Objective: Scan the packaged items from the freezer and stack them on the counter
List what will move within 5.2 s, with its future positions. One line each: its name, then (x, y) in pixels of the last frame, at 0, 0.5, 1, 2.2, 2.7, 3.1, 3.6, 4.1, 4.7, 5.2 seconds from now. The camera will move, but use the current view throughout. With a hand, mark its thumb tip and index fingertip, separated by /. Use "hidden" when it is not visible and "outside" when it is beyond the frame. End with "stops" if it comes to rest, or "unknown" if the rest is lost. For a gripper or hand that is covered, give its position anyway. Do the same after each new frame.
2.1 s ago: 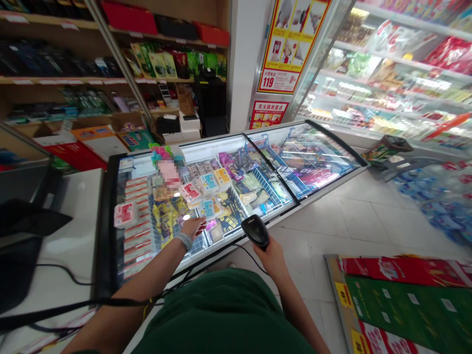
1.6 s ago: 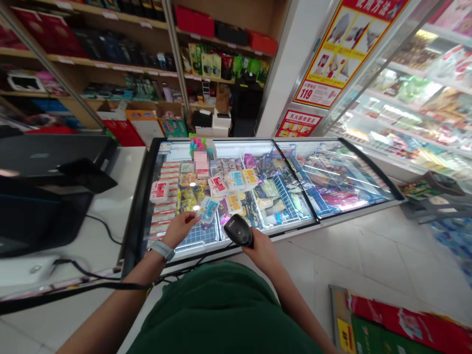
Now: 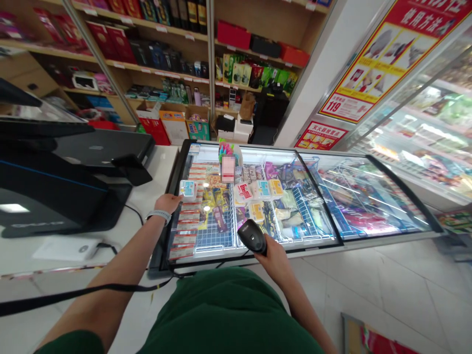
black handheld barcode scanner: (252, 237) (260, 239) (293, 252) (263, 241) (250, 239) (251, 238) (255, 237) (258, 238) (290, 248) (296, 249)
clear pack with yellow label: (257, 210) (257, 210) (257, 210) (230, 219) (223, 218) (208, 205) (187, 188) stops
left hand: (185, 197)/(177, 204) (206, 210)/(201, 216) unknown
right hand: (260, 252)/(259, 244) (266, 254)/(267, 248) (297, 270)/(296, 260) (270, 257)/(270, 249) (259, 254)/(257, 246) (258, 253)/(258, 246) (260, 251)/(261, 247) (263, 252)/(264, 247) (292, 265)/(293, 257) (297, 265)/(297, 257)

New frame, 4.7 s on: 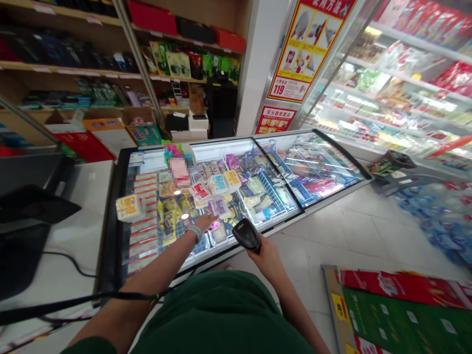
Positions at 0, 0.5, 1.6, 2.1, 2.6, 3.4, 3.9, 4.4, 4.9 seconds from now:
black handheld barcode scanner: (246, 235) (253, 233) (197, 236) (204, 235) (205, 235) (230, 234) (257, 238) (250, 237) (219, 235)
clear pack with purple label: (219, 206) (218, 208) (172, 224) (127, 209) (126, 205) stops
clear pack with blue label: hidden hidden (220, 207) (220, 207) (220, 207) (220, 207) (220, 207) (207, 212) (189, 219)
left hand: (220, 217)/(213, 222) (217, 216)/(214, 220) (157, 234)/(158, 235) (119, 220)/(117, 224) (114, 217)/(112, 222) unknown
right hand: (250, 250)/(250, 242) (255, 248)/(256, 240) (209, 248)/(206, 242) (212, 246)/(213, 241) (213, 246)/(214, 241) (235, 248)/(235, 241) (259, 253)/(259, 245) (253, 251)/(254, 243) (225, 249)/(225, 242)

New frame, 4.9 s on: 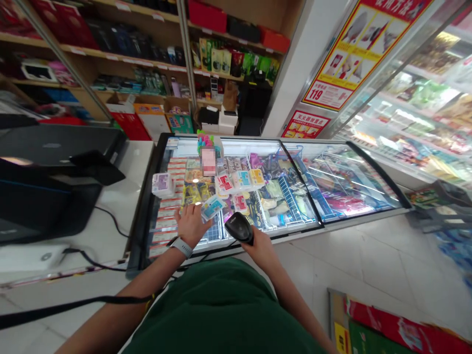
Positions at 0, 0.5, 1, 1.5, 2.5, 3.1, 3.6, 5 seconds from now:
black handheld barcode scanner: (240, 228) (223, 225) (224, 225) (230, 225) (273, 241) (274, 241) (248, 231) (230, 227)
clear pack with blue label: (212, 206) (201, 206) (194, 204) (160, 182) stops
clear pack with red label: (240, 203) (240, 203) (240, 203) (240, 203) (240, 203) (239, 204) (215, 209) (181, 201)
left hand: (209, 219)/(202, 206) (196, 219)/(188, 207) (191, 216)/(181, 205) (164, 190)/(147, 186) (248, 211)/(232, 203) (245, 214)/(233, 203) (211, 221)/(206, 208) (186, 208)/(175, 206)
right hand: (244, 243)/(245, 236) (230, 238)/(229, 232) (230, 238)/(230, 232) (234, 238)/(236, 233) (274, 256)/(275, 248) (277, 257)/(277, 249) (252, 246)/(253, 240) (236, 240)/(236, 235)

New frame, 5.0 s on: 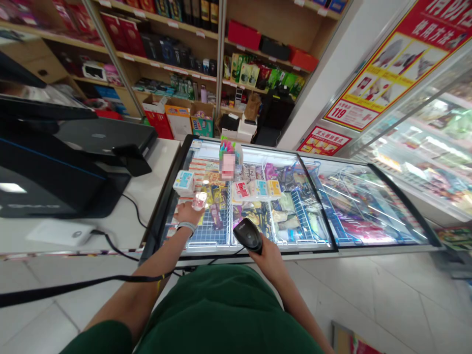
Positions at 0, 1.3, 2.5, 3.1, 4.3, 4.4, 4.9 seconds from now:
black handheld barcode scanner: (248, 235) (256, 235) (273, 238) (259, 229) (261, 217) (261, 217) (268, 217)
clear pack with red label: (199, 202) (203, 190) (203, 190) (203, 190) hidden hidden hidden
clear pack with red label: (241, 190) (241, 190) (240, 197) (236, 205) (202, 189) (202, 189) (206, 189)
left hand: (203, 209)/(193, 205) (212, 205)/(210, 208) (232, 202)/(230, 205) (225, 208)/(221, 210) (207, 198)/(203, 204) (210, 198)/(206, 203) (247, 197)/(237, 198)
right hand: (253, 250)/(253, 245) (259, 249)/(260, 241) (274, 253)/(276, 246) (264, 246)/(264, 239) (266, 232)/(265, 220) (266, 232)/(266, 220) (271, 232)/(272, 224)

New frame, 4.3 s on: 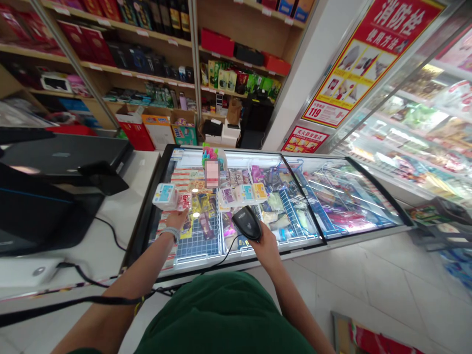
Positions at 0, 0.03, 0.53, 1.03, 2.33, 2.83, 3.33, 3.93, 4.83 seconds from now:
black handheld barcode scanner: (246, 223) (247, 223) (253, 222) (248, 225) (239, 226) (242, 228) (246, 229) (253, 232) (229, 224)
clear pack with purple label: (227, 196) (227, 196) (227, 196) hidden (190, 202) (188, 201) stops
clear pack with blue label: hidden hidden hidden hidden (226, 197) (226, 197) (226, 197) (226, 198) (204, 206)
left hand: (191, 209)/(188, 216) (195, 209)/(191, 215) (233, 203)/(223, 205) unknown
right hand: (252, 237)/(251, 225) (253, 238)/(251, 226) (257, 237)/(258, 229) (254, 240)/(254, 231) (245, 239)/(244, 232) (245, 242)/(248, 237) (252, 243)/(252, 237) (257, 246)/(257, 239) (239, 238)/(237, 230)

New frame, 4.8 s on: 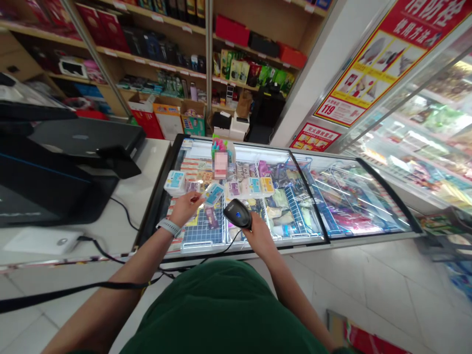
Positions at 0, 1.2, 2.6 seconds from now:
black handheld barcode scanner: (237, 213) (257, 220) (235, 217)
clear pack with blue label: (214, 194) (198, 189) (194, 188)
clear pack with purple label: (235, 189) (235, 189) (209, 197)
right hand: (246, 227)/(244, 219) (262, 234)/(262, 228) (243, 229)/(242, 221)

